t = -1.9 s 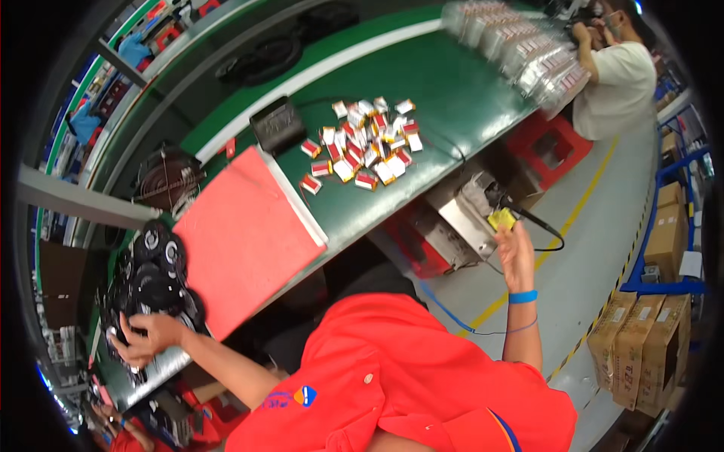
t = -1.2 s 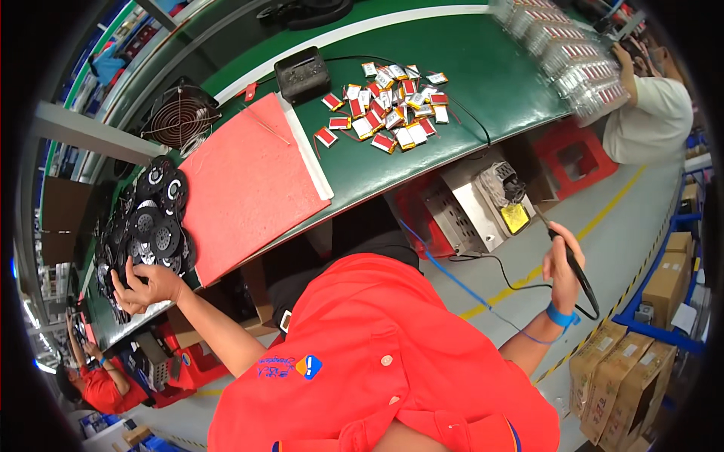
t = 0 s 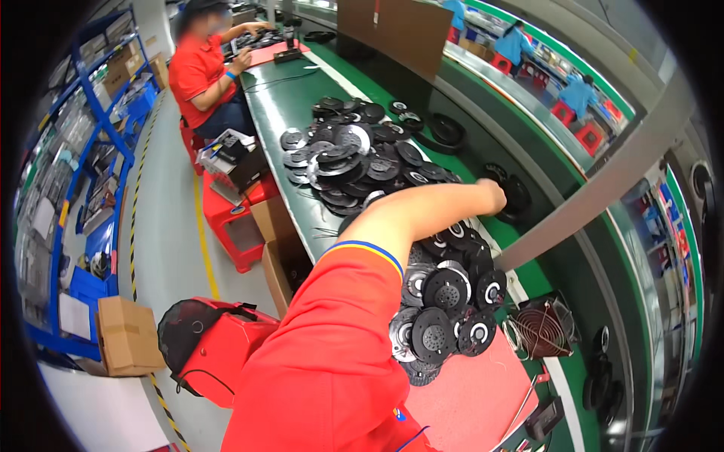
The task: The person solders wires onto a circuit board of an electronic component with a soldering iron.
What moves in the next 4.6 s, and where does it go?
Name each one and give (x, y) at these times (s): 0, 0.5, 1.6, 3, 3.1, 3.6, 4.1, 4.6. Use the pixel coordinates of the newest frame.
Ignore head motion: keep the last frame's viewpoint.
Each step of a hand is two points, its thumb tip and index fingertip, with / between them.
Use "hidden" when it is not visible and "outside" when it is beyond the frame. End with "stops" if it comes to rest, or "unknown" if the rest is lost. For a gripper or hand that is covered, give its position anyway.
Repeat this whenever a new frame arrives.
soldering iron with black handle: outside outside outside outside outside (515, 422) stops
black headphones with open earcup: (508, 194) (484, 160) (468, 420) (470, 424) (475, 426) (490, 421) stops
small red and silver battery: hidden hidden hidden (531, 451) (530, 451) (481, 420) (470, 392) (463, 415)
left hand: (486, 210)/(489, 206) (443, 161)/(456, 153) (473, 413)/(482, 410) (496, 423)/(506, 415) (503, 412)/(507, 403) (473, 427)/(492, 419) (478, 404)/(482, 402) (482, 414)/(482, 414)
right hand: outside outside (525, 451)/(541, 451) outside outside (481, 426)/(501, 428) (481, 420)/(506, 419) (482, 423)/(505, 422)

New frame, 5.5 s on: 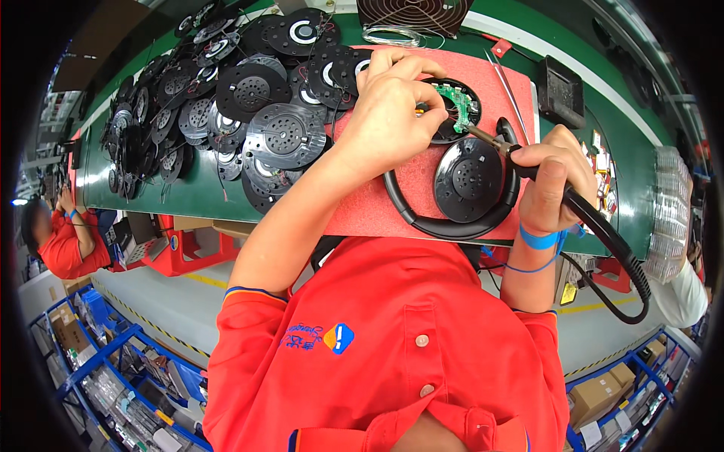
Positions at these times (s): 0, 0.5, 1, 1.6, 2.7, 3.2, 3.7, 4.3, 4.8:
soldering iron with black handle: (520, 158) (510, 149) (509, 147) (518, 151) (510, 152) (522, 147) (543, 216) (557, 222) (607, 19)
black headphones with open earcup: (455, 160) (452, 158) (453, 159) (453, 159) (454, 161) (454, 156) (455, 164) (517, 159) (598, 11)
small red and silver battery: (421, 110) (423, 111) (424, 111) hidden hidden hidden hidden (478, 108) hidden
left hand: (437, 113)/(435, 108) (437, 115)/(435, 110) (438, 114)/(436, 110) (439, 114)/(438, 112) (439, 121)/(444, 114) (440, 116)/(444, 108) (445, 121)/(445, 116) (185, 108)/(185, 96) (181, 142)/(180, 143)
right hand: (551, 160)/(524, 155) (533, 141)/(513, 144) (529, 137)/(512, 143) (541, 140)/(522, 144) (529, 141)/(513, 147) (549, 157)/(527, 133) (488, 239)/(520, 231) (536, 246)/(542, 242) (588, 38)/(595, 24)

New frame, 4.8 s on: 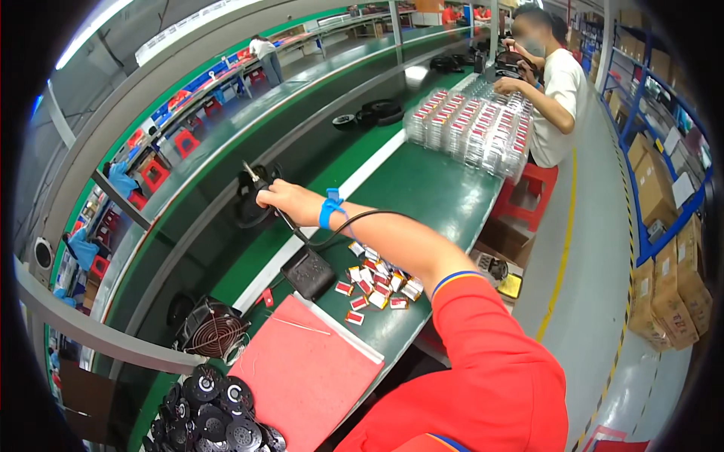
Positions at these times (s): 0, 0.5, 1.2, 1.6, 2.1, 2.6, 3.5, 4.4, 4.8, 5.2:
soldering iron with black handle: (264, 188) (293, 215) (286, 297) (297, 297) (314, 299) (332, 293) (308, 305) (337, 356) (325, 350) (291, 350)
black headphones with open earcup: (255, 198) (238, 273) stops
black headphones with open earcup: hidden hidden hidden hidden (129, 401) (134, 398) (130, 421) (310, 399) (305, 411) (300, 414)
left hand: outside outside outside outside (139, 418)/(135, 417) (150, 402)/(136, 404) (115, 431)/(116, 432) (294, 362)/(288, 360) (223, 390)/(214, 385) (219, 397)/(217, 399)
right hand: (279, 213)/(265, 207) (296, 228)/(285, 222) (292, 317)/(284, 310) (303, 314)/(295, 311) (326, 316)/(318, 319) (344, 310)/(334, 313) (326, 321)/(310, 325) (350, 382)/(333, 376) (336, 371)/(318, 370) (306, 366)/(289, 367)

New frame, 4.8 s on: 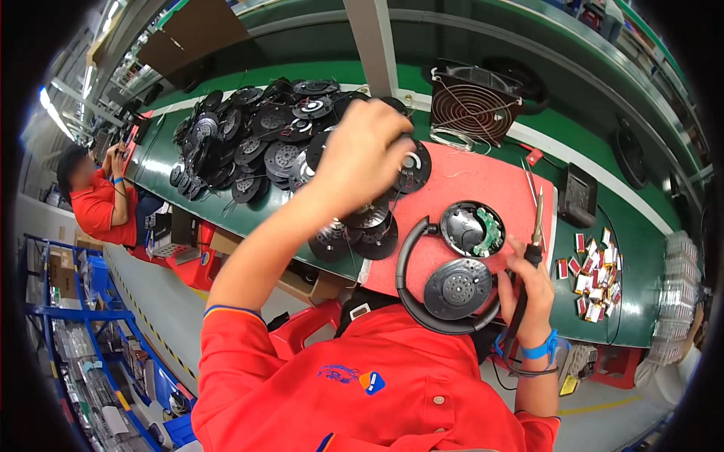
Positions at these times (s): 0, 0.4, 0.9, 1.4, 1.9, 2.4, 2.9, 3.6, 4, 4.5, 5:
soldering iron with black handle: (532, 258) (510, 215) (536, 204) (544, 193) (544, 191) (544, 189) (536, 195) (525, 168) (530, 159) (524, 160) (523, 164)
round black speaker plate with wires: (408, 164) (406, 168) (402, 271) (423, 260) (421, 264) (425, 262) (422, 266) (423, 251) stops
left hand: (406, 147)/(404, 132) (384, 144)/(377, 143) (466, 241)/(460, 242) (477, 235)/(472, 232) (480, 234)/(478, 229) (491, 215)/(490, 214) (485, 209)/(481, 209) (469, 185)/(468, 186) (477, 184)/(475, 188) stops
right hand: (503, 274)/(511, 261) (493, 237)/(492, 222) (500, 242)/(516, 215) (506, 222)/(527, 203) (505, 222)/(526, 200) (504, 219)/(528, 200) (496, 223)/(513, 206) (485, 203)/(502, 181) (485, 188)/(508, 167) stops

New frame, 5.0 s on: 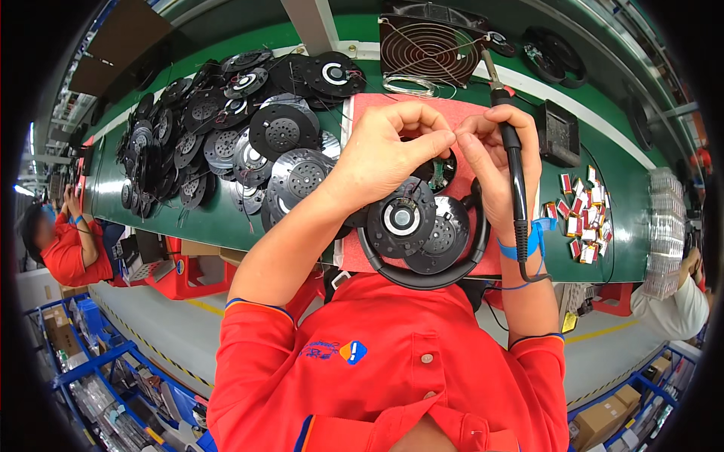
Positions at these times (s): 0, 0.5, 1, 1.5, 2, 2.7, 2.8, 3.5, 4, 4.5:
soldering iron with black handle: (503, 108) (501, 116) (519, 161) (484, 193) stops
round black speaker plate with wires: (400, 217) (399, 225) (392, 239) stops
left hand: (451, 136)/(448, 139) (437, 144)/(433, 143) (422, 160)/(418, 156) stops
right hand: (463, 139)/(486, 110) (462, 150)/(478, 127) (521, 195)/(515, 162) (492, 193)/(487, 197) (486, 189)/(484, 193) (494, 189)/(488, 196) (494, 189)/(487, 197) (490, 190)/(486, 198) (489, 192)/(484, 199) (496, 190)/(490, 197)

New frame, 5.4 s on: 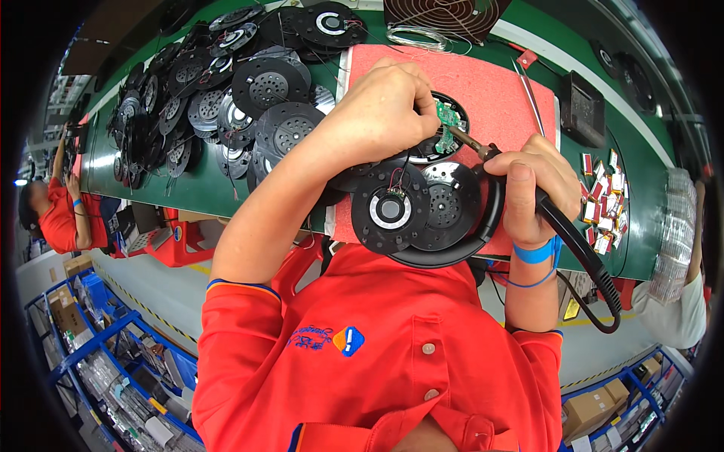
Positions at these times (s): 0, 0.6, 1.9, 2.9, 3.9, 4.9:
soldering iron with black handle: (498, 160) (506, 162) (499, 165) (524, 162) (530, 138) (512, 235)
left hand: (424, 119)/(423, 113) (426, 119)/(424, 113) (432, 125)/(430, 120) (435, 124)/(432, 121) (294, 229)/(313, 224) (293, 192)/(294, 189)
right hand: (512, 160)/(500, 164) (514, 159)/(506, 167) (515, 164)/(502, 170) (548, 168)/(527, 164) (556, 138)/(531, 128) (465, 249)/(485, 255)

